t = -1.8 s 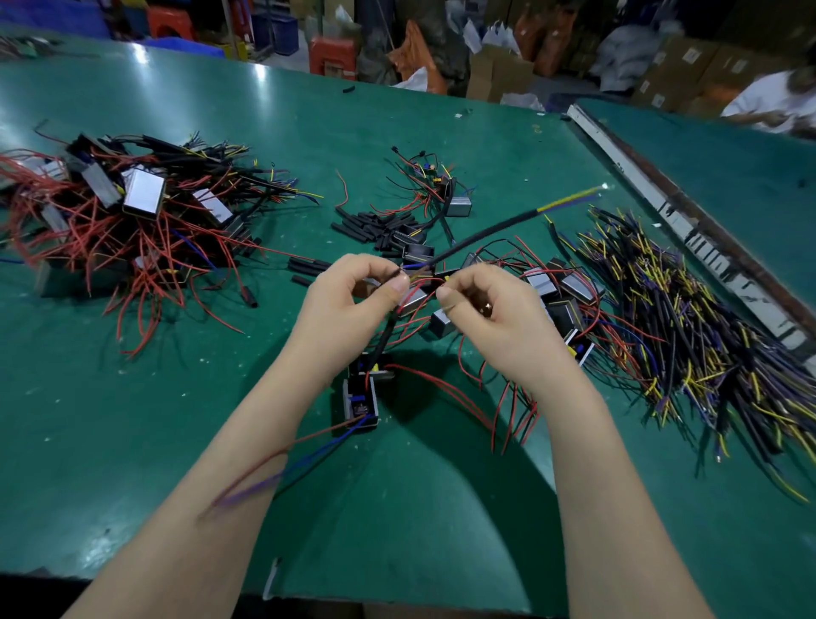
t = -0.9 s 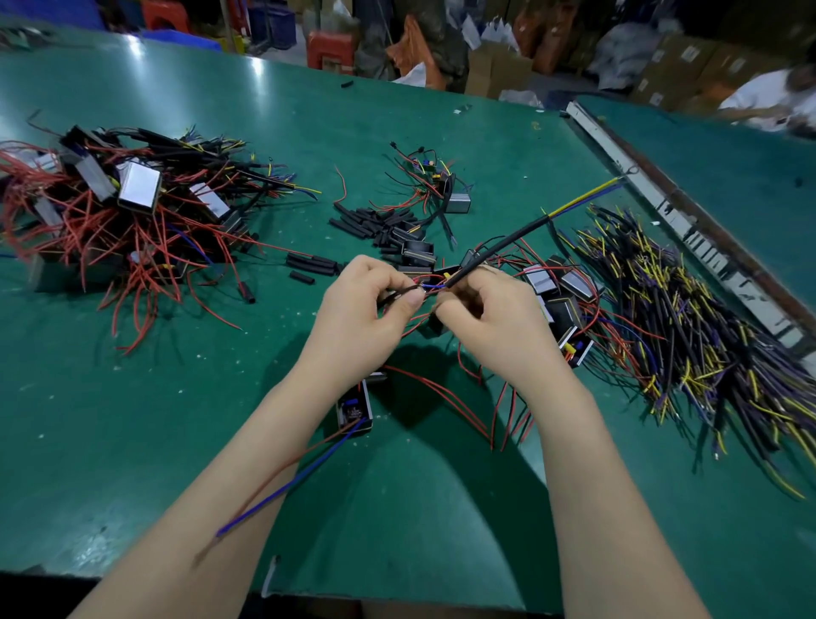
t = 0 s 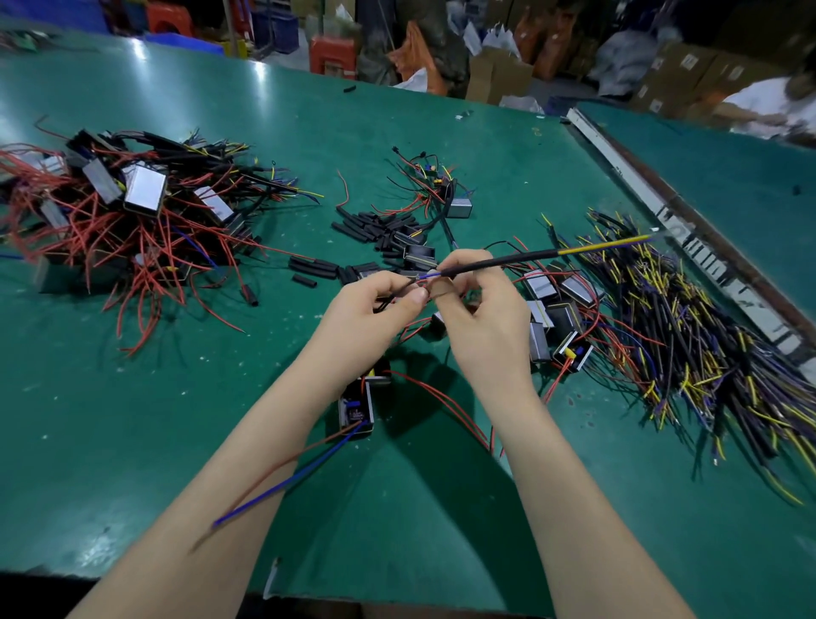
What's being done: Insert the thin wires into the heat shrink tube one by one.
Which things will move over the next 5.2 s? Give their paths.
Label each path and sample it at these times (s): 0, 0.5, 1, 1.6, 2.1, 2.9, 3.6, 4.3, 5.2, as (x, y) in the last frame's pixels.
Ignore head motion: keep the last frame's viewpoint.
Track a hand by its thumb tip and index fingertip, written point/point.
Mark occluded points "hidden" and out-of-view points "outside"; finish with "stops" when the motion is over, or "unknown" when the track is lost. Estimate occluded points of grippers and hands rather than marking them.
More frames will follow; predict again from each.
small driver module assembly with red, blue and brown wires: (357, 405) (352, 408) (335, 414) (353, 410) (357, 397) (358, 404) (353, 414) stops
black cable with yellow and purple wires: (529, 257) (532, 298) (500, 264) (512, 279) (496, 282) (488, 281) (455, 289) stops
left hand: (425, 290)/(429, 300) (423, 295)/(427, 289) (424, 317)/(420, 260) (432, 305)/(426, 299) (411, 285)/(416, 287) (407, 264)/(420, 274) (398, 268)/(399, 284) (396, 263)/(407, 271) (409, 278)/(409, 275)
right hand: (435, 280)/(437, 271) (426, 280)/(440, 268) (442, 297)/(442, 269) (442, 290)/(451, 275) (431, 280)/(435, 279) (419, 281)/(441, 273) (420, 280)/(421, 275) (419, 281)/(417, 287) (420, 285)/(422, 255)

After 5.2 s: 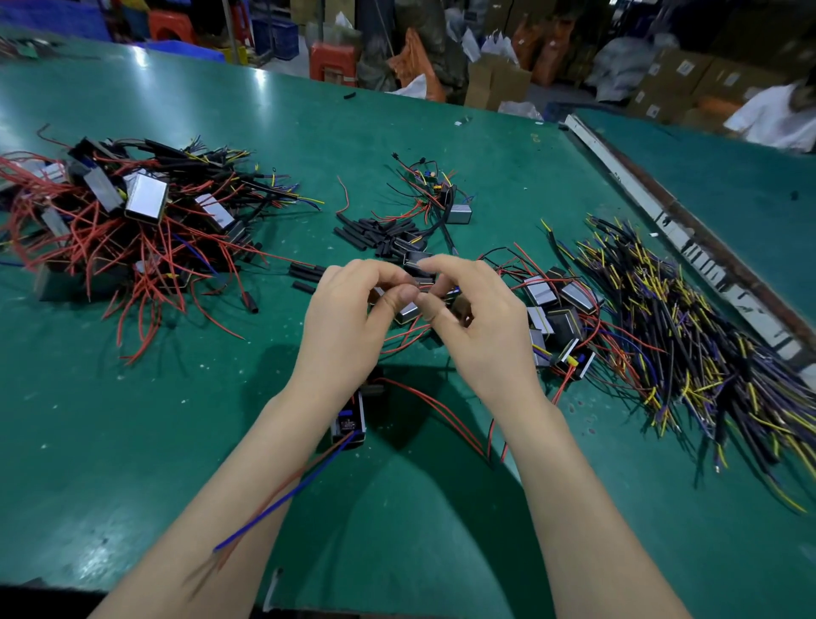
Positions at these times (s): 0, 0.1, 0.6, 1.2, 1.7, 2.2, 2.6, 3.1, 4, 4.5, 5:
black cable with yellow and purple wires: (453, 296) (448, 296) (456, 301) (458, 302) (456, 307) (463, 310) (461, 310) (466, 307) (462, 307) (453, 299) (459, 307)
left hand: (409, 284)/(410, 281) (411, 284)/(396, 269) (419, 295)/(401, 283) (414, 283)/(403, 278) (411, 286)/(418, 289) (418, 291)/(420, 279) (413, 286)/(419, 292) (411, 276)/(419, 286) (419, 281)/(425, 291) (404, 277)/(416, 279) (412, 297)/(406, 281)
right hand: (420, 292)/(422, 261) (417, 292)/(418, 273) (415, 302)/(421, 273) (420, 291)/(420, 294) (421, 305)/(417, 301) (428, 294)/(421, 291) (431, 292)/(422, 288) (431, 281)/(429, 262) (425, 303)/(421, 295) (422, 298)/(426, 284) (423, 301)/(427, 291)

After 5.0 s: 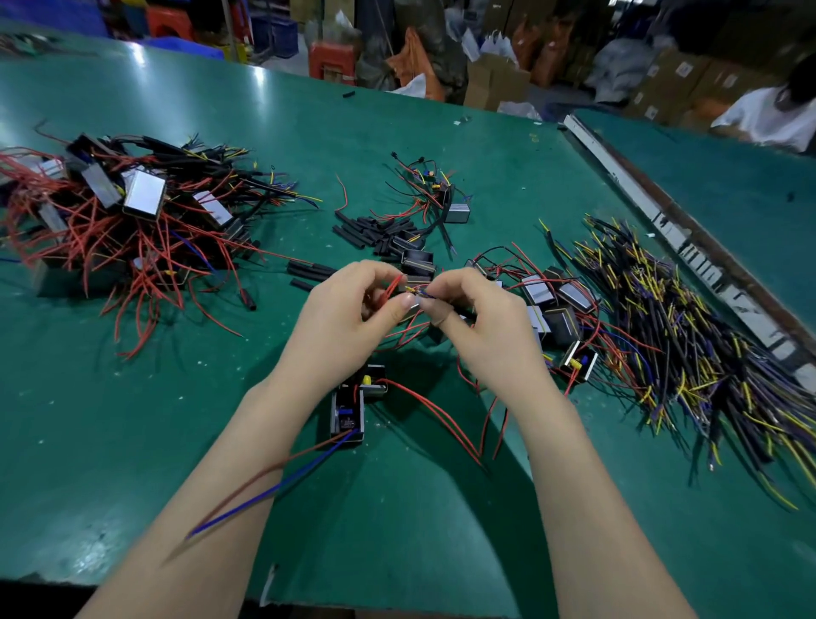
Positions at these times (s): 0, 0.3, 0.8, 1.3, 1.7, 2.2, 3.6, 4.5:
small driver module assembly with red, blue and brown wires: (348, 412) (348, 413) (354, 406) (352, 410) (350, 411) (345, 417) (347, 430) (362, 407)
left hand: (410, 296)/(404, 280) (402, 299)/(400, 288) (417, 296)/(406, 284) (406, 275)/(412, 273) (406, 273)/(410, 273) (387, 287)/(400, 288) (395, 295)/(396, 289) (402, 283)/(414, 275)
right hand: (421, 301)/(425, 290) (431, 298)/(427, 293) (431, 280)/(429, 284) (423, 285)/(420, 287) (421, 284)/(417, 288) (417, 290)/(415, 298) (414, 294)/(418, 291) (412, 288)/(405, 279)

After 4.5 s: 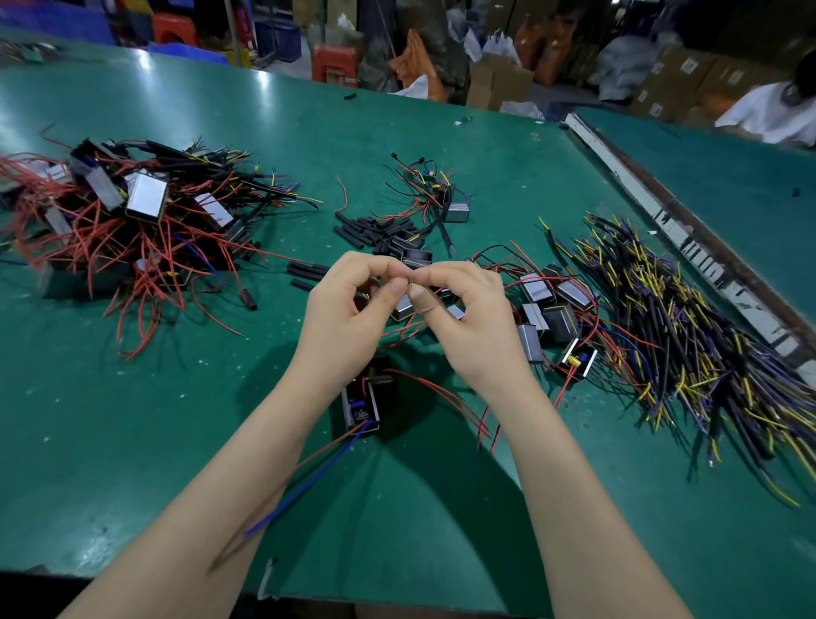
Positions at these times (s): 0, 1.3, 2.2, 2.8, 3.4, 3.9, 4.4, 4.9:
small driver module assembly with red, blue and brown wires: (361, 403) (376, 415) (371, 412) (371, 412) (355, 410) (345, 412) (335, 418) (335, 421)
black cable with yellow and purple wires: (446, 297) (447, 295) (451, 297) (448, 287) (450, 302) (454, 312) (504, 404) (516, 405)
left hand: (400, 280)/(411, 272) (407, 278)/(421, 284) (407, 280)/(413, 261) (403, 278)/(407, 282) (405, 284)/(395, 293) (416, 298)/(418, 298) (429, 315)/(426, 312) (409, 292)/(404, 292)
right hand: (409, 286)/(402, 277) (429, 278)/(426, 276) (425, 284)/(420, 285) (425, 276)/(425, 262) (428, 289)/(423, 288) (429, 313)/(427, 319) (426, 313)/(413, 322) (419, 300)/(398, 293)

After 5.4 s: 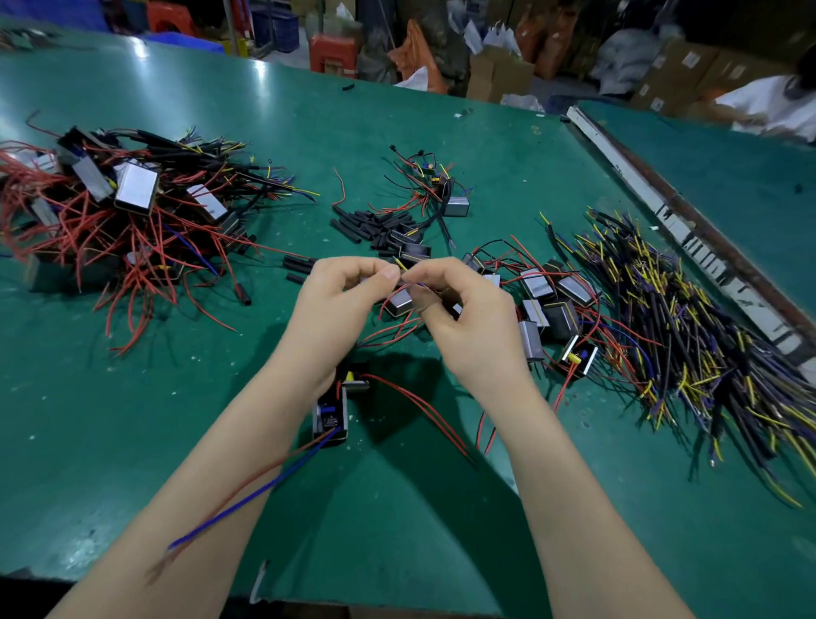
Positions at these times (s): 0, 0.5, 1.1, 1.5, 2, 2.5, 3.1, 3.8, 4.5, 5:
small driver module assembly with red, blue and brown wires: (331, 412) (332, 423) (337, 417) (336, 419) (342, 411) (343, 410) (347, 402) (353, 404) stops
black cable with yellow and purple wires: (446, 300) (442, 292) (442, 290) (436, 296) (448, 292) (449, 290) (450, 289) (449, 287) stops
black heat shrink tube: hidden (352, 355) (356, 343) (352, 345) (355, 342) (360, 343) (367, 344) hidden hidden hidden
left hand: (398, 270)/(410, 284) (399, 282)/(410, 286) (397, 273)/(412, 286) (404, 286)/(409, 288) (394, 266)/(413, 283) (402, 282)/(415, 281) (406, 282)/(417, 265) (407, 268)/(414, 272) (416, 278)/(423, 281) (414, 275)/(425, 278)
right hand: (414, 289)/(400, 277) (422, 284)/(413, 272) (425, 284)/(412, 278) (418, 289)/(399, 277) (419, 279)/(412, 275) (425, 277)/(424, 279) (426, 277)/(425, 278) (425, 270)/(424, 272) (433, 269)/(431, 273) (432, 270)/(423, 262)

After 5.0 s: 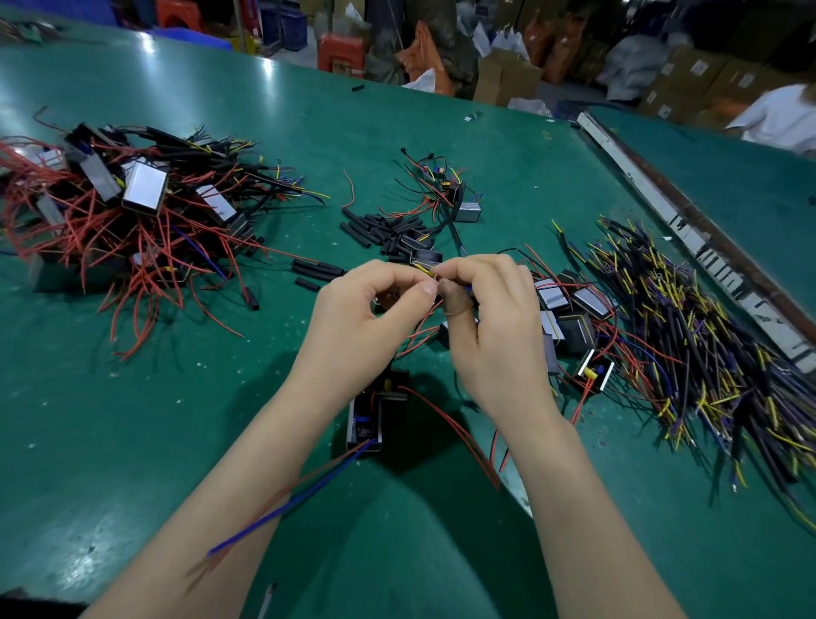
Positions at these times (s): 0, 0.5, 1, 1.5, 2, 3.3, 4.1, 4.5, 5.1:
small driver module assembly with red, blue and brown wires: (366, 422) (362, 426) (364, 426) (371, 407) (371, 409) (367, 435) (361, 412) (371, 402) (376, 398)
black cable with yellow and purple wires: (468, 292) (467, 293) (458, 298) (465, 297) (469, 301) (468, 303) (476, 302) (486, 296) (496, 301)
black heat shrink tube: hidden hidden hidden hidden hidden hidden hidden (388, 348) (407, 315)
left hand: (430, 285)/(443, 289) (430, 289)/(433, 297) (410, 278)/(410, 287) (412, 271)/(416, 274) (402, 286)/(414, 289) (419, 294)/(412, 298) (424, 291)/(434, 282) (430, 304)/(426, 290) (406, 345)/(402, 332)
right hand: (449, 280)/(439, 271) (447, 282)/(439, 276) (434, 286)/(431, 284) (430, 282)/(428, 277) (441, 285)/(434, 288) (444, 288)/(441, 286) (444, 289)/(439, 288) (454, 278)/(449, 281) (450, 274)/(454, 283)

